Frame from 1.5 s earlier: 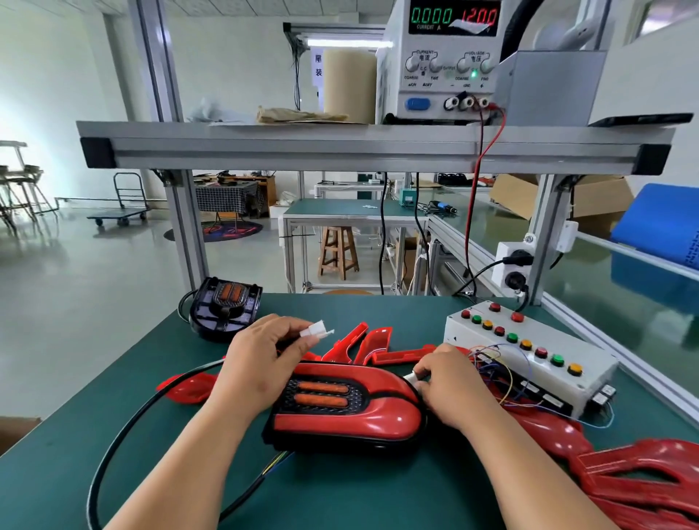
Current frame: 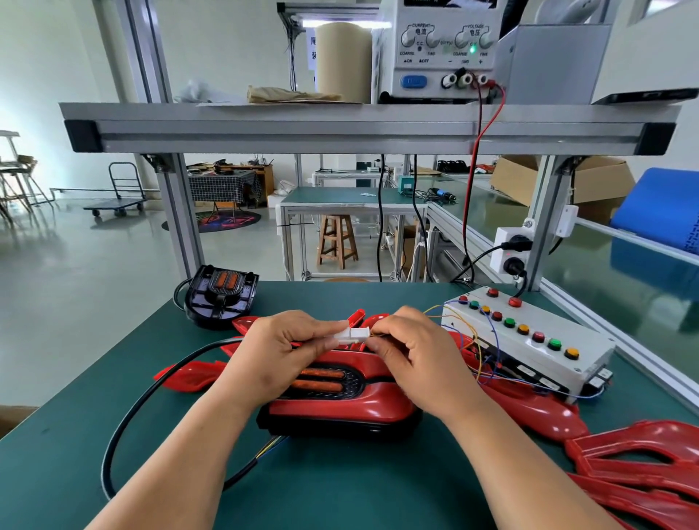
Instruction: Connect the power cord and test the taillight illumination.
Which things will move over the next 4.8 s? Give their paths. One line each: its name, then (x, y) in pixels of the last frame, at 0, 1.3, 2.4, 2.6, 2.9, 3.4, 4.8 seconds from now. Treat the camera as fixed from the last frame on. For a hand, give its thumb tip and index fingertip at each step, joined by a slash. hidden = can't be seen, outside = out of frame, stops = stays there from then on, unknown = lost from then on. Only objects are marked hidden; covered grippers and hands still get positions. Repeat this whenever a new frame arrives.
red taillight with black cable: (341, 393) (341, 393) (341, 393) (341, 393) (341, 393) (337, 384) (333, 362)
white test connector with colored wires: (363, 334) (360, 332) (358, 327) (368, 331) (379, 348) hidden hidden
left hand: (336, 338)/(353, 313) (352, 338)/(344, 339) (349, 327)/(354, 314) (293, 318)/(299, 305) (275, 327)/(277, 351) (284, 317)/(291, 348) (269, 315)/(284, 325)
right hand: (365, 336)/(368, 337) (361, 336)/(365, 327) (373, 327)/(371, 335) (381, 329)/(376, 333) (397, 330)/(391, 324) (407, 329)/(398, 340) (411, 313)/(449, 298)

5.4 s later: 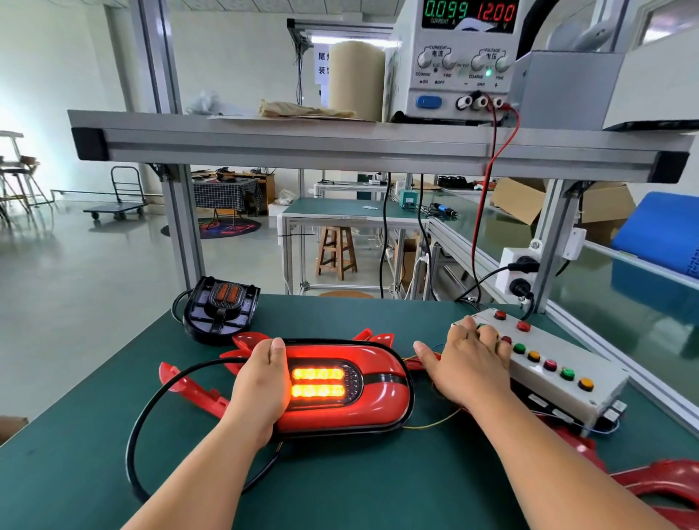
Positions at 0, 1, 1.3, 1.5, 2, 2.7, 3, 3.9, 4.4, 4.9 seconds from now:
right hand: (418, 339)/(457, 323) (413, 344)/(447, 329) (413, 345)/(447, 329) (413, 341)/(449, 325) (459, 366)/(508, 341) (455, 381)/(504, 357) (455, 383)/(506, 354) (438, 375)/(481, 347) (436, 373)/(480, 340) (436, 373)/(479, 341)

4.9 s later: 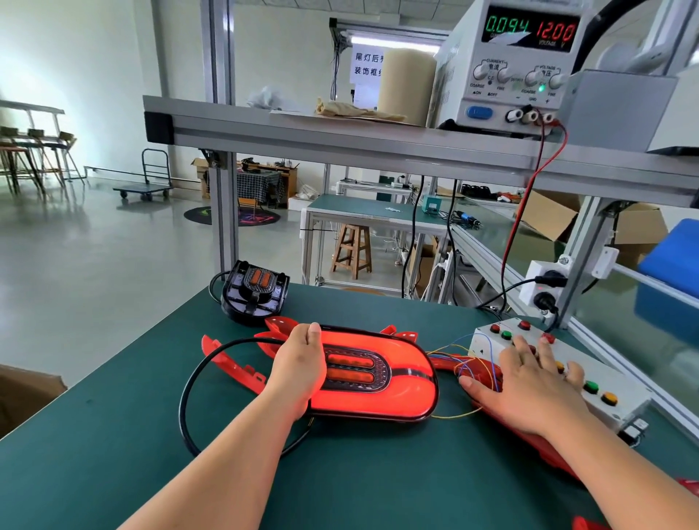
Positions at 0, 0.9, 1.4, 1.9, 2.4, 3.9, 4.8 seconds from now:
red taillight with black cable: (365, 373) (367, 373) (366, 373) (366, 373) (365, 374) (391, 411) (391, 405)
white test connector with colored wires: hidden hidden hidden hidden hidden (397, 347) (437, 326)
left hand: (308, 317)/(322, 337) (309, 318)/(321, 341) (309, 318)/(321, 344) (308, 319)/(321, 344) (310, 318)/(324, 339) (330, 358)/(341, 372) (403, 330)/(400, 327)
right hand: (460, 372)/(502, 348) (453, 373)/(490, 323) (453, 374)/(491, 324) (453, 374)/(490, 324) (451, 373)/(485, 324) (426, 337)/(432, 351) (405, 326)/(410, 328)

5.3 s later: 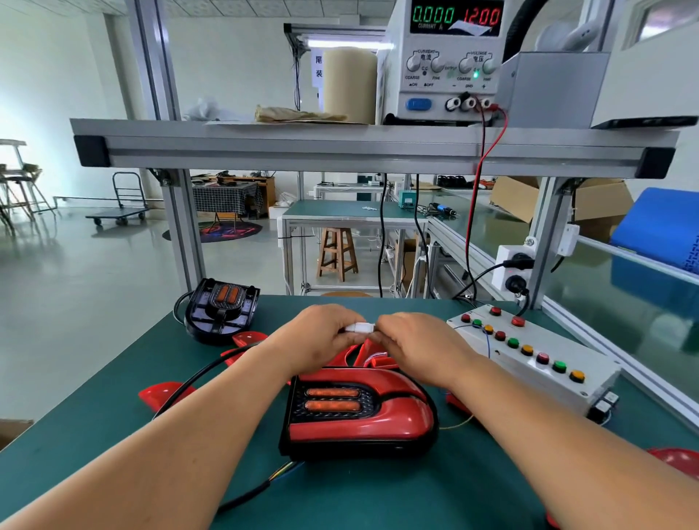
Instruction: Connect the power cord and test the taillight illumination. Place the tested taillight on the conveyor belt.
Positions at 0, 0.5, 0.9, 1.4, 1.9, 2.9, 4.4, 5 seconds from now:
red taillight with black cable: (358, 413) (358, 413) (358, 413) (355, 409) (360, 423) (373, 298) (408, 401) (425, 365)
white test connector with colored wires: (368, 328) (397, 348) (409, 361) (437, 392) (437, 392) (437, 392) hidden hidden
left hand: (366, 332)/(351, 339) (328, 319)/(330, 314) (263, 350)/(275, 343) (168, 385)/(180, 383) (269, 242)/(293, 226) (232, 238)/(247, 254) (337, 308)/(363, 269) (381, 337)/(411, 336)
right hand: (369, 331)/(382, 338) (400, 335)/(410, 337) (368, 353)/(398, 384) (361, 371)/(371, 363) (356, 397)/(370, 387) (390, 294)/(418, 287) (429, 380)/(403, 358) (453, 343)/(473, 359)

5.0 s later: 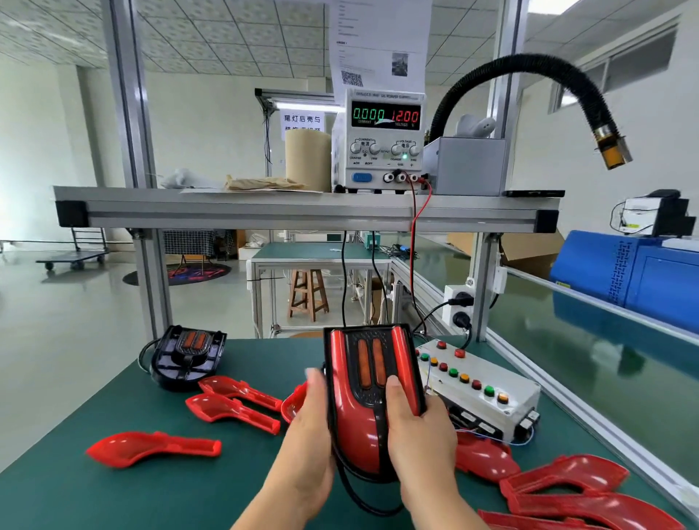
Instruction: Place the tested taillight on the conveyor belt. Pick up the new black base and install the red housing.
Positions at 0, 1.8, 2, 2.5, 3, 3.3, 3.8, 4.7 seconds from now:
red taillight with black cable: (371, 396) (647, 280) (682, 295) outside hidden hidden hidden hidden
left hand: (331, 372)/(360, 371) (587, 259)/(607, 255) (620, 267)/(622, 260) outside unknown
right hand: (394, 374)/(416, 389) (685, 283)/(681, 274) outside outside unknown

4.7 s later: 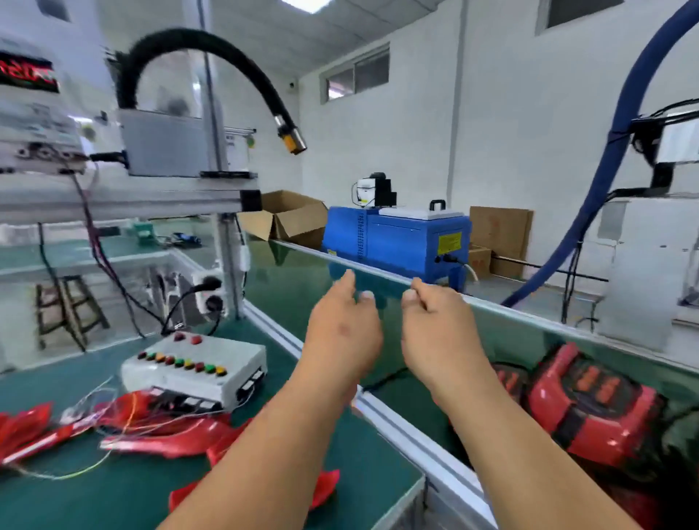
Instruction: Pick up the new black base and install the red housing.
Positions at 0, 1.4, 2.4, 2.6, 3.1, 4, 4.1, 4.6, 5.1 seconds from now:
left hand: (363, 289)/(348, 262) outside outside outside outside outside outside outside outside
right hand: (410, 285)/(405, 292) outside outside outside (12, 398)/outside outside (6, 472)/(14, 494) outside/(12, 473) outside

